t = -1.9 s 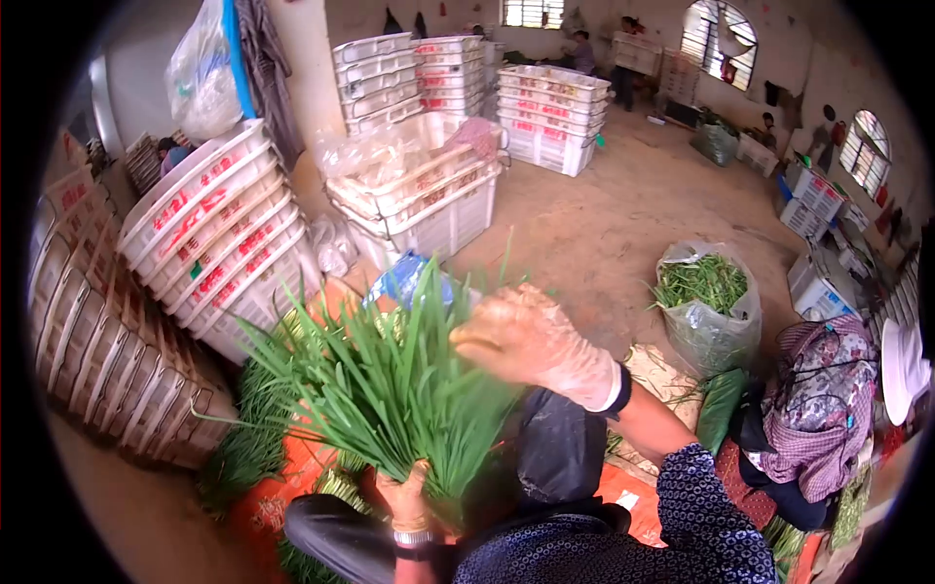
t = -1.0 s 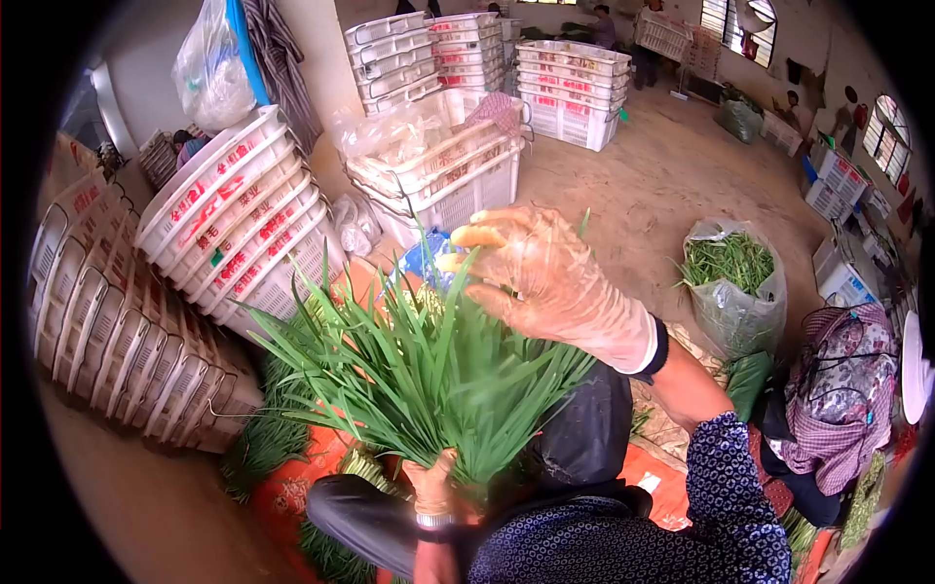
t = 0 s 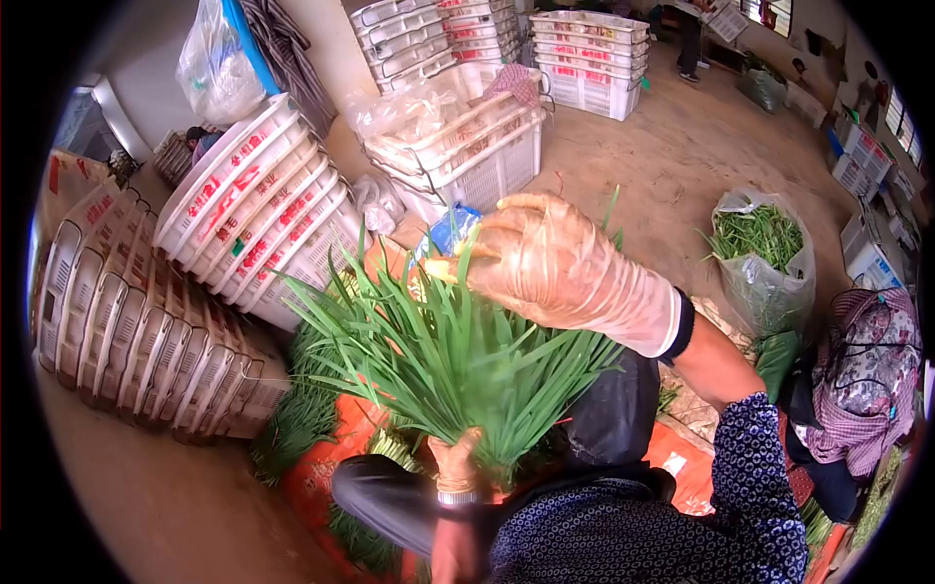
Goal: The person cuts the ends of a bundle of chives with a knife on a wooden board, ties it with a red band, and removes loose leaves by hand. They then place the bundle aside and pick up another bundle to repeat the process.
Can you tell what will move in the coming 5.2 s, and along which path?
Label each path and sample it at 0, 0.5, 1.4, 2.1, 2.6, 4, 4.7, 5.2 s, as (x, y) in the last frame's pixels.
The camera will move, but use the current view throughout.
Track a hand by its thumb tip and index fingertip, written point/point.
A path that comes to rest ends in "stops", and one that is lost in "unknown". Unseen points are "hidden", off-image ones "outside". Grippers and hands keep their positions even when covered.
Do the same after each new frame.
chive bundle tied with red band: (456, 372) (463, 367) (243, 438) outside (425, 549) (443, 564) stops
chive bundle tied with red band: (292, 426) (292, 426) (292, 426) (292, 426) (292, 426) (292, 426) (290, 433) (256, 442)
left hand: (473, 428)/(464, 409) (475, 428)/(465, 410) (223, 476)/(222, 456) outside (396, 557)/(404, 548) (295, 440)/(308, 456) (288, 443)/(292, 443) (264, 457)/(256, 448)
right hand: (487, 281)/(461, 271) (497, 287)/(492, 274) (532, 355)/(512, 327) (505, 391)/(495, 372) (501, 403)/(487, 381) (392, 392)/(382, 381) (391, 394)/(392, 384) (316, 352)/(323, 351)

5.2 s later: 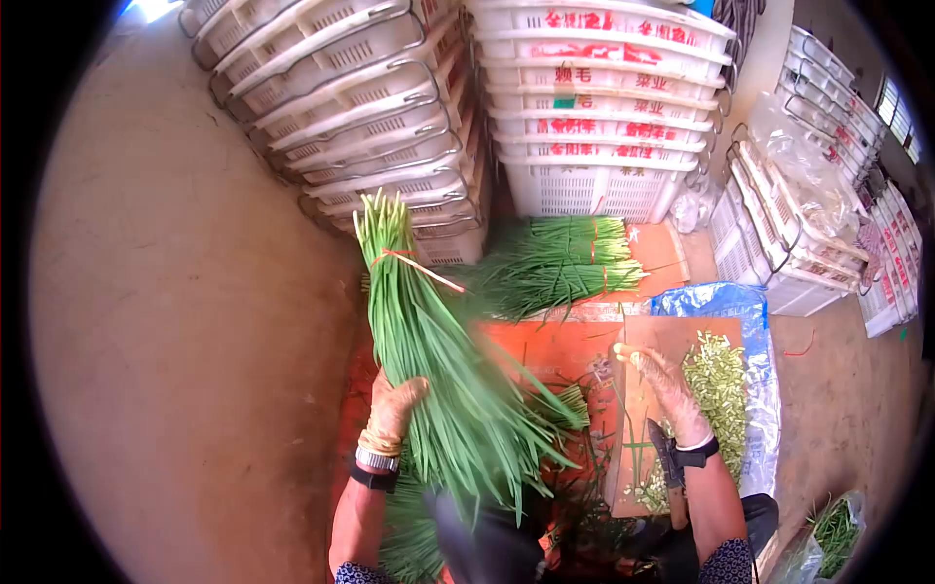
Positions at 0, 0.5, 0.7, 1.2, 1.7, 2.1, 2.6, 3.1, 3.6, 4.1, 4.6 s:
chive bundle tied with red band: (431, 358) (679, 490) (713, 513) (687, 512) (663, 467) (645, 470) (637, 470) (639, 469) (628, 463) (634, 461) (635, 469)
knife with wooden handle: (669, 470) (665, 462) (663, 459) (658, 451) (654, 465) (695, 474) (670, 497) (670, 496) (666, 499) (659, 480) (655, 479)
left hand: (424, 383)/(417, 352) (567, 564)/(572, 511) (624, 557)/(599, 445) (702, 532)/(705, 463) (667, 481)/(687, 435) (668, 489)/(678, 444) (674, 491)/(691, 446) (682, 478)/(695, 451) (674, 477)/(683, 449) (681, 477)/(684, 452) (684, 482)/(687, 453)
right hand: (635, 363)/(623, 351) (742, 480)/(735, 409) (701, 525)/(749, 441) (680, 523)/(700, 496) (685, 506)/(692, 496) (722, 540)/(729, 527) (707, 543)/(730, 523) (695, 546)/(720, 523) (696, 535)/(705, 532) (693, 510)/(698, 507) (680, 509)/(679, 513)

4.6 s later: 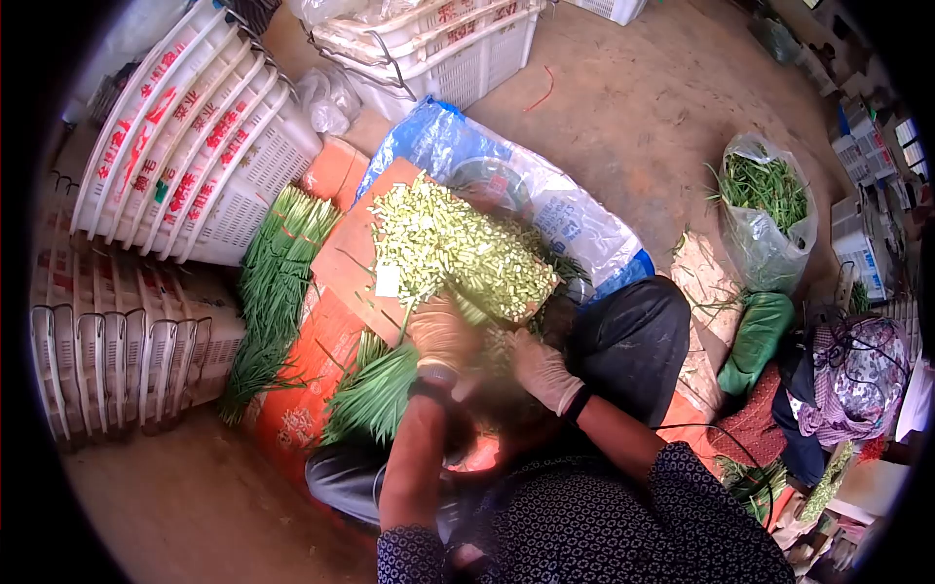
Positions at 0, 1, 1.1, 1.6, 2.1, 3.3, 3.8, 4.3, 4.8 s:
chive bundle tied with red band: (406, 368) (465, 428) (473, 424) (435, 536) (389, 428) (328, 391) (340, 384) (323, 391) (312, 384)
knife with wooden handle: (497, 321) hidden hidden hidden hidden hidden hidden (506, 546) (506, 546)
left hand: (475, 325)/(445, 306) (431, 403)/(435, 326) (430, 386)/(439, 318) (344, 467)/(356, 418) (378, 454)/(415, 407) (401, 433)/(375, 377) (392, 421)/(389, 370) (387, 431)/(358, 374) (382, 427)/(343, 378)
right hand: (509, 342)/(516, 343) (459, 460)/(399, 317) (467, 457)/(405, 321) (351, 517)/(329, 424) (521, 543)/(460, 527) (485, 462)/(453, 447) (474, 458)/(446, 396) (508, 440)/(473, 433) (525, 453)/(523, 413)

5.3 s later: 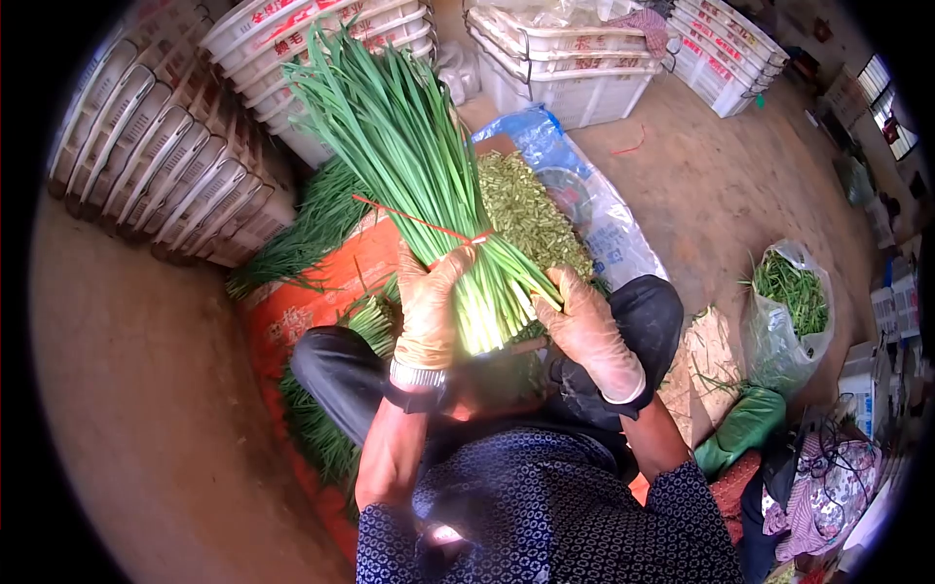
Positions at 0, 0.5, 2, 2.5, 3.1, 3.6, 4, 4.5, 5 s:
chive bundle tied with red band: (427, 190) (434, 188) (430, 194) (432, 198) (425, 201) (417, 210) (410, 210) (406, 219) (418, 221)
right hand: (535, 296)/(541, 276) (523, 301)/(529, 289) (560, 320)/(553, 318) (550, 307)/(555, 293) (518, 339)/(521, 307) (521, 339)/(506, 330) (524, 339)/(529, 328) (539, 307)/(544, 302) (546, 314)/(546, 310)

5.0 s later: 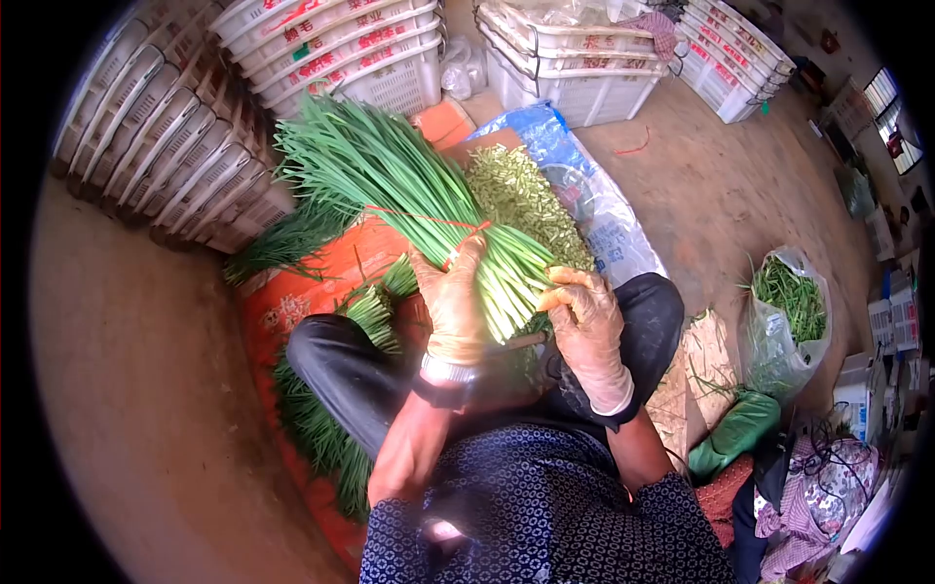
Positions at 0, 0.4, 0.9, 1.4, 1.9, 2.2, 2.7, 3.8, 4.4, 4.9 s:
chive bundle tied with red band: (424, 204) (420, 209) (435, 211) (429, 210) (426, 214) (419, 209) (435, 206) (453, 213) (462, 219) (462, 219)
left hand: (474, 239)/(444, 216) (480, 242)/(428, 218) (493, 245)/(440, 222) (486, 241)/(433, 217) (491, 247)/(443, 228) (490, 247)/(441, 228) (493, 245)/(450, 227) (485, 268)/(447, 243) (543, 311)/(543, 306) (540, 314)/(539, 311)
right hand: (549, 304)/(549, 299) (546, 300)/(560, 288) (564, 295)/(577, 276) (557, 323)/(541, 307) (545, 300)/(553, 285) (534, 298)/(545, 291) (544, 299)/(546, 284) (589, 291)/(553, 306) (529, 311)/(524, 259) (530, 304)/(504, 260)

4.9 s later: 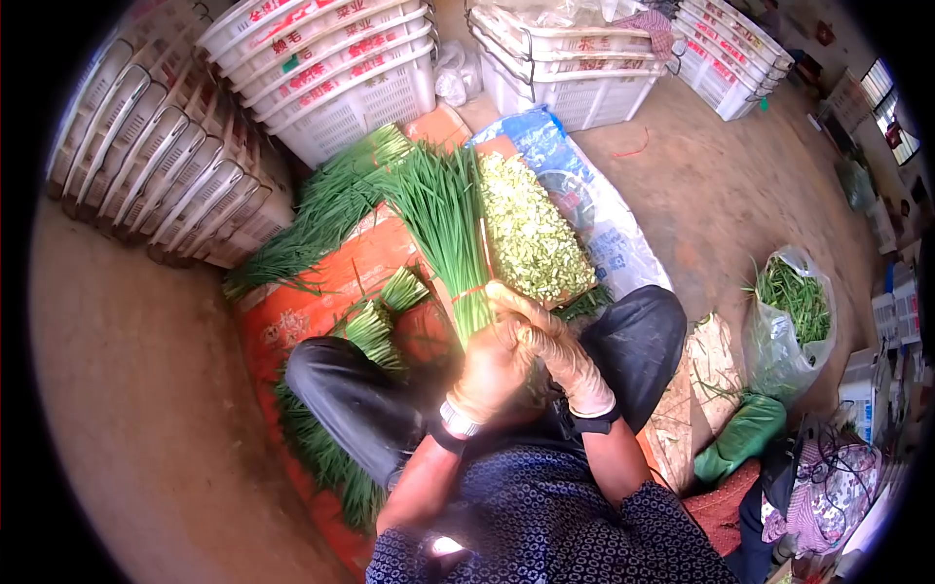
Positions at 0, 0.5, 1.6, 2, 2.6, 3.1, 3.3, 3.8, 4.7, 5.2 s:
chive bundle tied with red band: (450, 245) (450, 245) (450, 245) (450, 245) (450, 245) (450, 245) (450, 245) (450, 245) (447, 250) (428, 241)
left hand: (538, 339)/(537, 335) (487, 316)/(486, 304) (547, 371)/(537, 370) (551, 387)/(540, 388) (532, 365)/(521, 367) (525, 340)/(522, 330) (527, 337)/(521, 340) (510, 353)/(508, 353) (437, 318)/(433, 307) (451, 289)/(447, 265)
right hand: (526, 335)/(500, 284) (523, 329)/(514, 269) (523, 322)/(502, 281) (524, 334)/(491, 310) (519, 345)/(497, 297) (517, 347)/(526, 293) (518, 356)/(516, 311) (504, 374)/(510, 368) (474, 303)/(484, 266) (500, 370)/(503, 297)

